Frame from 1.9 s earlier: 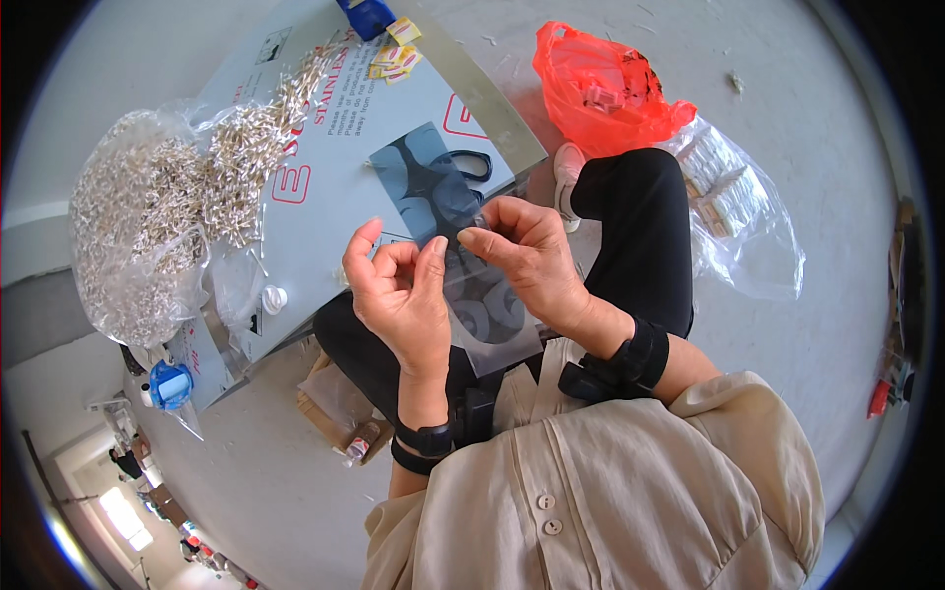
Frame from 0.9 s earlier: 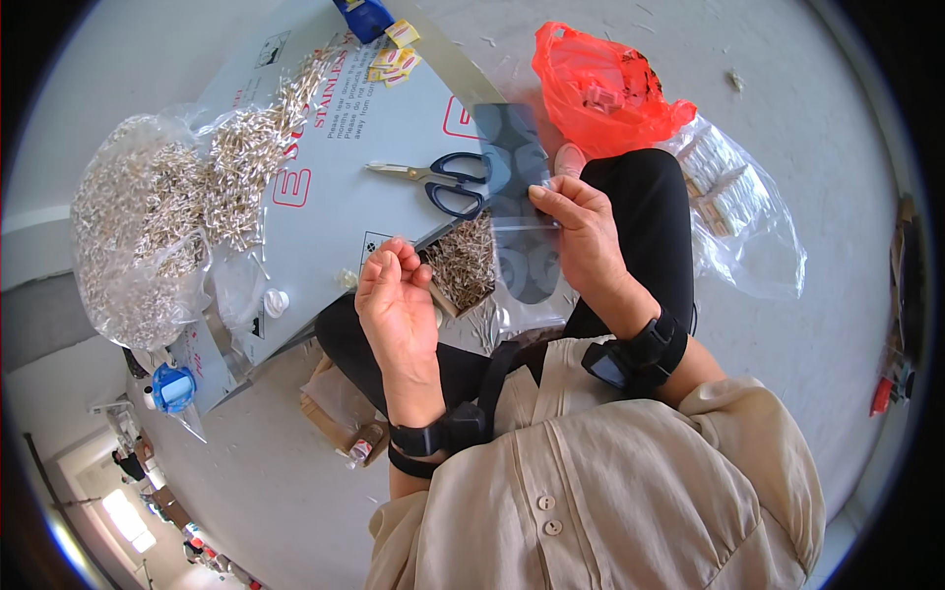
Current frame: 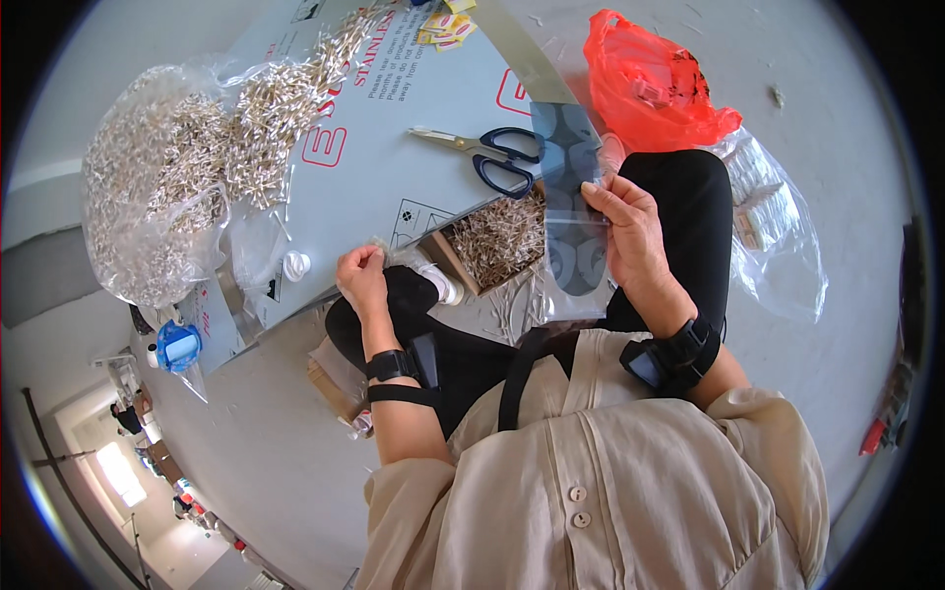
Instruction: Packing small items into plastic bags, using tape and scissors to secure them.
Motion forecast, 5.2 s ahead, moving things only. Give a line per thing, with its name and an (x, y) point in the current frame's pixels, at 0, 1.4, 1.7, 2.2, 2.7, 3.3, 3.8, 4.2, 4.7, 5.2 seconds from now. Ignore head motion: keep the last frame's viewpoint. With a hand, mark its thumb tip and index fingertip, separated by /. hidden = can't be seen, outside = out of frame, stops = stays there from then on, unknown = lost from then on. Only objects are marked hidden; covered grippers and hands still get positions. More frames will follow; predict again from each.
dark patterned film strip with clear plastic bag: (571, 206) (530, 208) (528, 207) (559, 258) (531, 208) (530, 216) (528, 216) (528, 216) (542, 217) (561, 198)
left hand: (375, 254)/(372, 249) (524, 220)/(514, 234) (534, 229)/(524, 234) (515, 225)/(528, 211) (537, 227)/(528, 222) (548, 237)/(540, 221) (544, 230)/(538, 219) (544, 230)/(538, 221) (554, 242)/(541, 217) (564, 247)/(555, 222)
right hand: (586, 185)/(592, 193) (553, 210)/(551, 210) (553, 197)/(557, 206) (585, 212)/(590, 238) (585, 213)/(571, 229) (574, 229)/(570, 228) (575, 228)/(567, 226) (578, 232)/(569, 232) (578, 241)/(576, 244) (568, 224)/(571, 230)

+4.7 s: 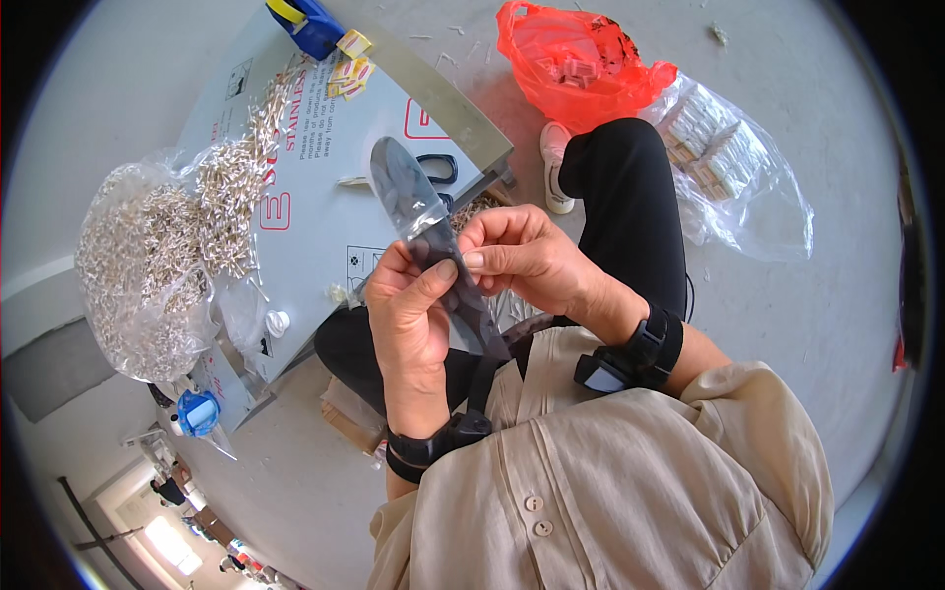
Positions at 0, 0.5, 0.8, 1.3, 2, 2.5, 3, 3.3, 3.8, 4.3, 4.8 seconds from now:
dark patterned film strip with clear plastic bag: (433, 245) (449, 221) (447, 222) (444, 225) (437, 228) (432, 230) (426, 207) (439, 207) (427, 222) (419, 235) (433, 233)
left hand: (451, 264)/(439, 242) (463, 266)/(449, 245) (456, 264)/(443, 249) (456, 264)/(444, 248) (448, 268)/(439, 249) (445, 266)/(433, 248) (436, 259)/(430, 244) (447, 264)/(419, 240) (429, 248)/(427, 254) (430, 247)/(428, 246) (440, 249)/(439, 246)
right hand: (468, 259)/(469, 262) (459, 245)/(468, 248) (456, 246)/(465, 251) (457, 245)/(466, 248) (449, 236)/(462, 249) (448, 242)/(458, 248) (429, 240)/(447, 249) (457, 214)/(465, 230) (463, 230)/(463, 234) (456, 234)/(463, 242) (459, 247)/(474, 247)

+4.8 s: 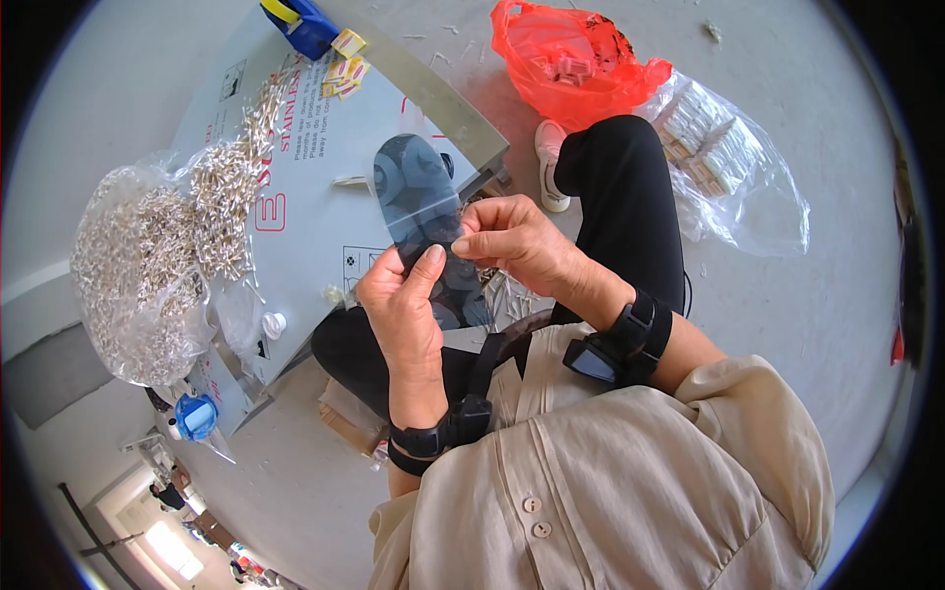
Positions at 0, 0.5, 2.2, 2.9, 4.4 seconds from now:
left hand: (437, 248)/(436, 245) (420, 246)/(419, 237) (400, 233)/(414, 247) (403, 244)/(407, 240) (412, 238)/(411, 244)
right hand: (456, 246)/(472, 246) (465, 233)/(456, 231) (467, 222)/(468, 232) (462, 227)/(465, 237) (480, 207)/(466, 220)

